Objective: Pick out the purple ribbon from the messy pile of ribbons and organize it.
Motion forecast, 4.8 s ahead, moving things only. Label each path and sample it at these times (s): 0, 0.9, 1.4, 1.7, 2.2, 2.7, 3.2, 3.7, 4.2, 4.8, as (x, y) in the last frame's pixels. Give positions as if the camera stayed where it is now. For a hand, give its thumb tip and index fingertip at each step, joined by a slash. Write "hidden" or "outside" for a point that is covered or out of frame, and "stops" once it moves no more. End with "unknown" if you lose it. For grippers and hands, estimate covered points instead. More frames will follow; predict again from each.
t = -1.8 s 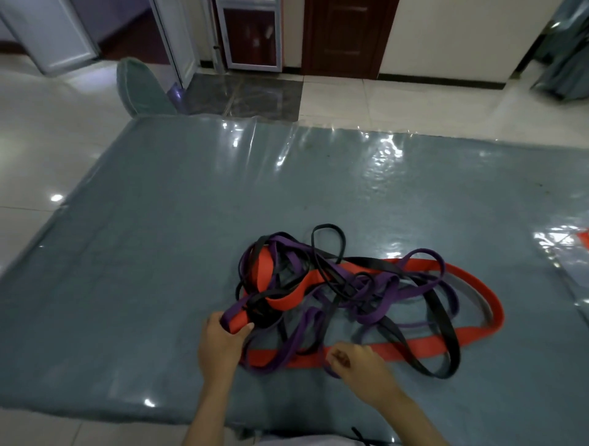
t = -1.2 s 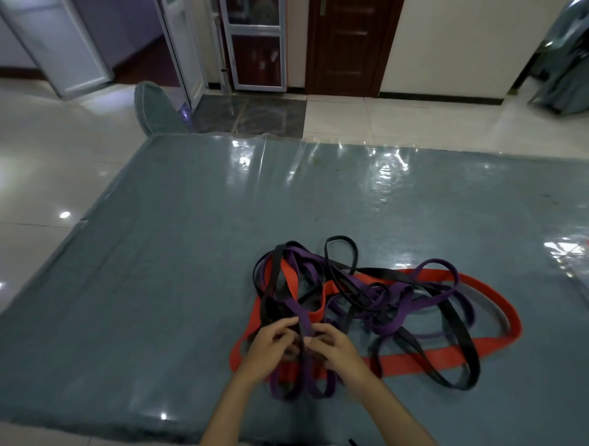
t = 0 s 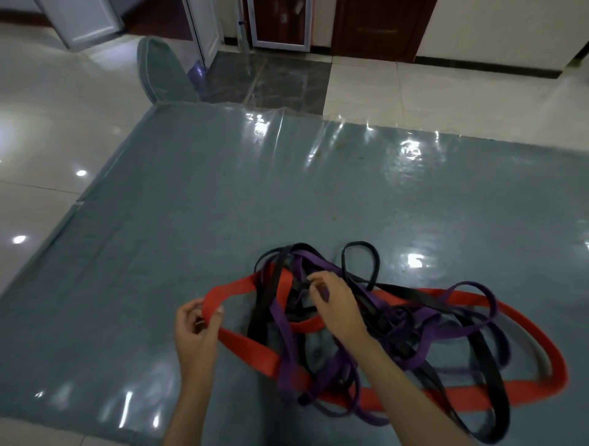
purple ribbon: (391, 331) (391, 331) (391, 331) (391, 331) (391, 331) (407, 327) (406, 320) (394, 329) (398, 348) (390, 348)
wide red ribbon: (382, 340) (388, 332) (382, 343) (384, 353) (381, 349) (382, 343) (386, 344) (384, 353) (381, 368) (378, 353)
black ribbon: (368, 308) (364, 298) (364, 298) (364, 298) (365, 299) (364, 293) (357, 294) (356, 301) (361, 317) (357, 317)
left hand: (219, 311)/(207, 303) (233, 303)/(222, 292) (197, 334)/(201, 327) (205, 371)/(205, 363) (267, 313)/(255, 313) (300, 312)/(294, 311) (266, 309)/(278, 317) (247, 305)/(241, 303) (251, 325)/(256, 323) (226, 276)/(231, 276)
right hand: (312, 288)/(309, 281) (291, 342)/(294, 326) (338, 297)/(343, 285) (340, 317)/(344, 299) (337, 325)/(338, 310) (355, 308)/(356, 303) (352, 312)/(354, 310) (333, 334)/(330, 317) (302, 356)/(294, 338) (328, 366)/(318, 335)

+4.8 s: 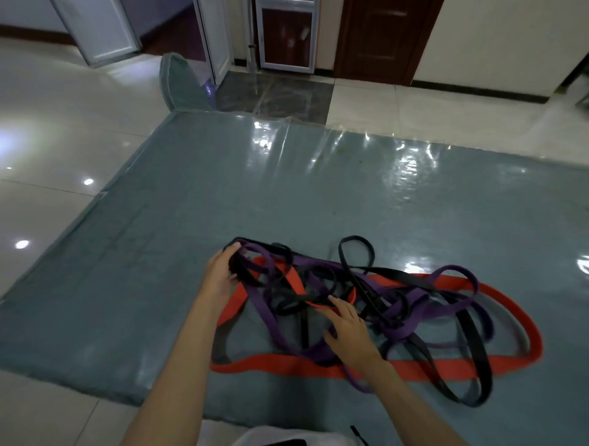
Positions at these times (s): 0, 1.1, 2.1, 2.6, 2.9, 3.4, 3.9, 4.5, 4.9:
purple ribbon: (382, 308) (394, 290) (394, 290) (394, 290) (394, 290) (394, 290) (342, 307) stops
wide red ribbon: (373, 322) (375, 309) (367, 314) (366, 308) (363, 320) (365, 307) (366, 314) (356, 326) (352, 327)
black ribbon: (354, 290) (349, 277) (348, 277) (338, 289) (345, 287) (340, 285) (347, 287) (356, 283) (356, 283)
left hand: (239, 246)/(244, 246) (258, 251)/(263, 240) (305, 282)/(294, 282) (326, 289)/(335, 285) (305, 307)/(312, 292) (308, 250)/(314, 250) (300, 261)/(306, 237) (329, 371)/(334, 360) (322, 388)/(329, 363)
right hand: (328, 333)/(319, 307) (322, 291)/(332, 278) (343, 282)/(344, 277) (352, 269)/(340, 268) (335, 301)/(342, 290) (353, 282)/(351, 275) (360, 295)/(352, 287) (394, 385)/(388, 366) (409, 413)/(394, 373)

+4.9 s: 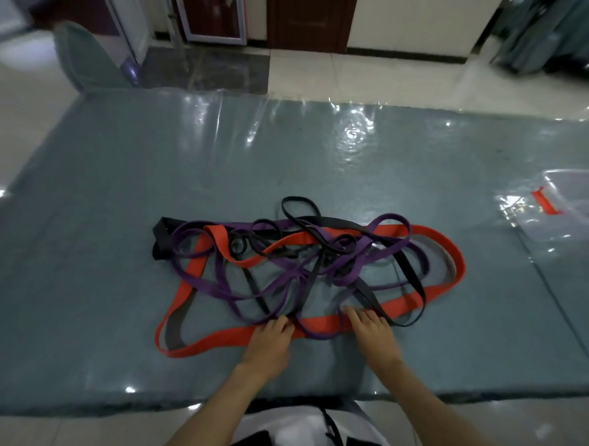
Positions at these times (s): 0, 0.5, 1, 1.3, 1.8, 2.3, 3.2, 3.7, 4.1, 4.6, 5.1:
purple ribbon: (299, 271) (299, 271) (299, 271) (299, 271) (299, 271) (299, 271) (333, 273) (332, 280) (318, 271) (323, 264) (317, 251)
wide red ribbon: (308, 287) (304, 287) (312, 294) (325, 280) (339, 263) (341, 270) (345, 270) (340, 275) stops
black ribbon: (308, 248) (308, 248) (308, 248) (308, 248) (308, 248) (311, 251) (309, 256) (303, 256) (296, 258) (298, 267) (298, 256)
left hand: (285, 347)/(290, 324) (292, 361)/(297, 328) (311, 358)/(311, 353) (323, 306)/(322, 307) (306, 269)/(300, 290) (321, 256)/(321, 251) (325, 231)/(330, 233) (333, 236)/(327, 234) (323, 255)/(310, 242) (326, 277)/(309, 264) (314, 285)/(314, 264)
right hand: (366, 351)/(350, 320) (362, 347)/(361, 341) (373, 363)/(370, 343) (405, 334)/(399, 303) (452, 260)/(456, 254) (425, 256)/(423, 252) (392, 244)/(376, 232) (383, 256)/(378, 249) (408, 228)/(396, 222) (389, 245)/(382, 233) (311, 256)/(302, 257)

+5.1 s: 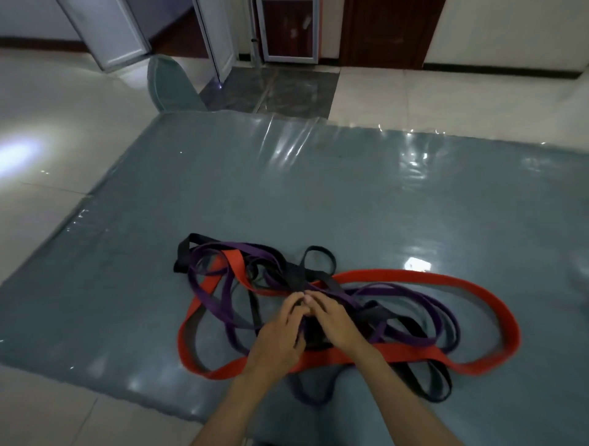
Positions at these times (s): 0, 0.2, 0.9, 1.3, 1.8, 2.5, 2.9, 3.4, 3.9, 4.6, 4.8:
purple ribbon: (318, 294) (284, 303) (271, 298) (251, 294) (237, 277) (238, 297) (217, 310) stops
wide red ribbon: (345, 320) (345, 320) (336, 323) (325, 318) (316, 313) (314, 318) stops
black ribbon: (308, 290) (305, 287) (303, 284) (303, 282) (296, 282) (310, 291) (284, 292) (286, 285) (268, 277) (257, 272) (270, 284)
left hand: (303, 332)/(307, 309) (288, 317)/(285, 293) (240, 269)/(237, 246) (225, 286)/(224, 262) (219, 263)/(224, 250) (211, 288)/(205, 266) (257, 335)/(270, 312) (206, 267)/(200, 273) (196, 255)/(195, 234) (219, 261)/(222, 254) (243, 294)/(247, 284)
right hand: (307, 300)/(300, 297) (297, 310)/(295, 300) (282, 316)/(289, 300) (285, 294)/(288, 283) (286, 285)/(288, 274) (286, 331)/(289, 310) (236, 312)/(235, 283) (285, 349)/(283, 334) (309, 293)/(309, 292) (274, 289)/(267, 282) (275, 278)/(256, 288)

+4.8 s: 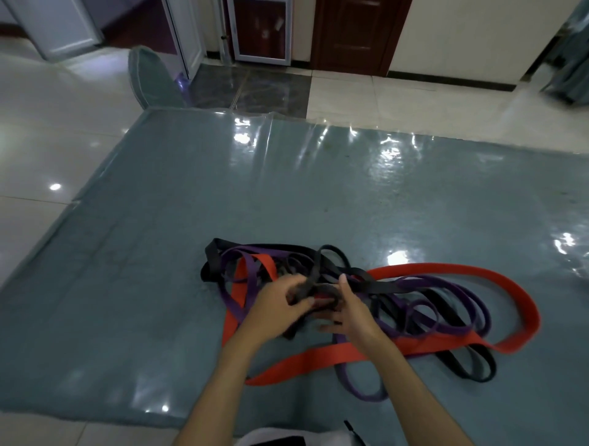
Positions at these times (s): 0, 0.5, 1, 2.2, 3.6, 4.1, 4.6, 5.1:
purple ribbon: (382, 308) (382, 308) (382, 308) (382, 308) (382, 308) (346, 277) (317, 270) (313, 284)
black ribbon: (322, 285) (334, 300) (346, 275) (349, 284) (333, 292) (335, 284) (355, 291) (355, 291)
left hand: (312, 298)/(313, 287) (314, 314)/(314, 310) (251, 325)/(232, 314) (277, 297)/(272, 289) (270, 282)/(276, 278) (274, 302)/(271, 288) (264, 303)/(271, 287) (250, 306)/(251, 302)
right hand: (338, 278)/(314, 290) (345, 299)/(344, 293) (366, 249)/(363, 236) (357, 263)/(354, 260) (287, 312)/(302, 275) (288, 305)/(299, 293) (326, 282)/(324, 273) (323, 299)/(332, 265)

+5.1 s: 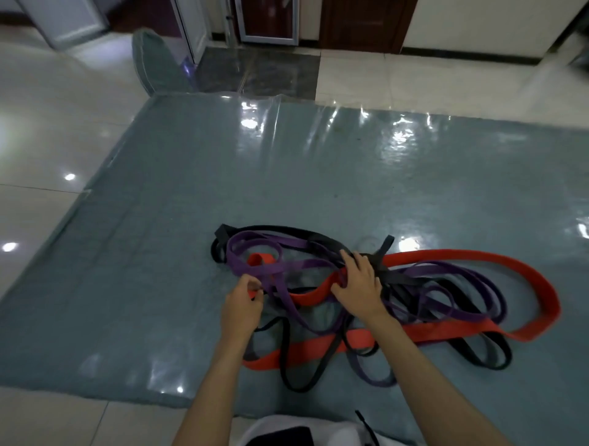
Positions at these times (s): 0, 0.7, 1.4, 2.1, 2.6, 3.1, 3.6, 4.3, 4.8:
purple ribbon: (322, 271) (312, 268) (304, 256) (295, 278) (313, 283) (320, 274) (313, 270) (302, 249) (288, 245)
left hand: (260, 293)/(260, 289) (265, 279)/(269, 269) (247, 240)/(243, 244) (234, 243)/(243, 259) (256, 268)/(224, 248) (228, 274)/(226, 242) (249, 255)/(234, 211) (256, 244)/(257, 185) (237, 233)/(233, 177)
right hand: (333, 286)/(342, 252) (310, 286)/(308, 268) (307, 308)/(296, 285) (315, 319)/(306, 303) (337, 318)/(334, 310) (353, 303)/(341, 294) (330, 305)/(325, 302) (287, 259)/(293, 211) (285, 269)/(273, 258)

